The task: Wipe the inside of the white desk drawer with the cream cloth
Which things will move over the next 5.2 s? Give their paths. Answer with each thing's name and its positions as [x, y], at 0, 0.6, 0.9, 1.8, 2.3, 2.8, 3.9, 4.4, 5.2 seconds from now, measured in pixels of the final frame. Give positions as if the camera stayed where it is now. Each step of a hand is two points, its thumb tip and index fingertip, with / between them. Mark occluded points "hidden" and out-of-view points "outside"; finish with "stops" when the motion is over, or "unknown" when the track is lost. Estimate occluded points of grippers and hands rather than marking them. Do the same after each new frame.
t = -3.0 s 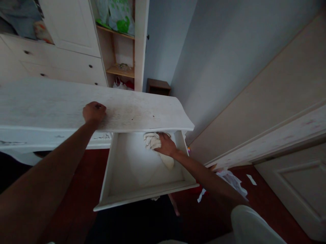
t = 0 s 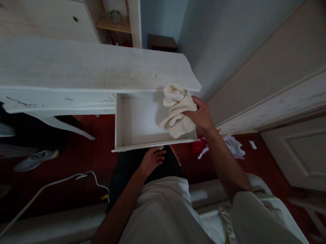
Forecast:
cream cloth: [178, 111] [176, 109] [187, 96] [221, 113] hidden hidden [129, 116] [171, 120] [131, 111]
white desk drawer: [153, 122] [152, 122] [153, 121] [151, 102] [155, 99] stops
left hand: [159, 148]/[161, 149] [161, 146]/[164, 147] [164, 140]/[167, 145] [154, 107]/[156, 108] [155, 98]/[155, 102] [110, 59]/[113, 65] [106, 72]/[109, 73] stops
right hand: [182, 111]/[183, 100] [180, 109]/[180, 97] [190, 101]/[195, 89] [232, 111]/[234, 109] unknown

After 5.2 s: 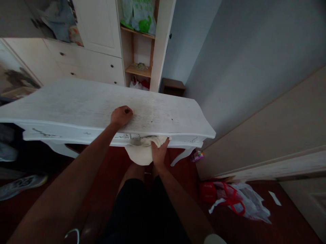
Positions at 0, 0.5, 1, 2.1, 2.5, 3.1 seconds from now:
cream cloth: [144, 149] [144, 158] [185, 155] [171, 114] [175, 116] [175, 116]
right hand: [151, 142]/[162, 135] [144, 152]/[145, 143] [191, 145]/[193, 141] [173, 121]/[174, 110] [188, 113]/[186, 106] [207, 113]/[205, 125]

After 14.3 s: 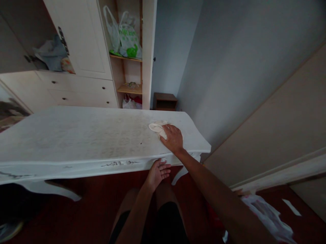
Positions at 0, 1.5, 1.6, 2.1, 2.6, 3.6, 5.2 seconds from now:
cream cloth: [159, 129] [159, 129] [159, 129] [159, 129] [159, 129] [161, 139] [160, 172]
white desk drawer: [162, 161] [161, 172] [162, 176] [162, 190] [164, 200] [168, 199] [168, 199]
left hand: [160, 160]/[166, 162] [168, 177]/[171, 183] [169, 181]/[172, 188] [172, 207]/[178, 218] [179, 222]/[182, 238] [173, 240]/[174, 238] [93, 242]/[100, 231]
right hand: [162, 136]/[161, 127] [162, 136]/[162, 127] [162, 135]/[162, 127] [162, 135]/[162, 127] [161, 134]/[162, 127] [166, 140]/[165, 132] [164, 158]/[168, 150]

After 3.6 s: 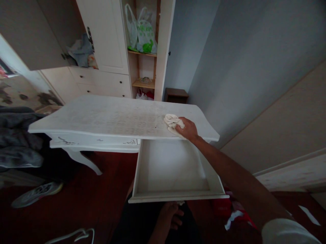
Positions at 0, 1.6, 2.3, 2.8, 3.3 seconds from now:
cream cloth: [173, 123] [171, 151] [148, 156] [146, 182] [140, 177]
left hand: [178, 202]/[179, 204] [124, 181]/[127, 179] [139, 166]/[140, 162] [129, 162]/[140, 162] unknown
right hand: [176, 125]/[177, 119] [174, 142]/[178, 136] [147, 150]/[147, 141] [147, 187]/[141, 178] [142, 180]/[137, 173]

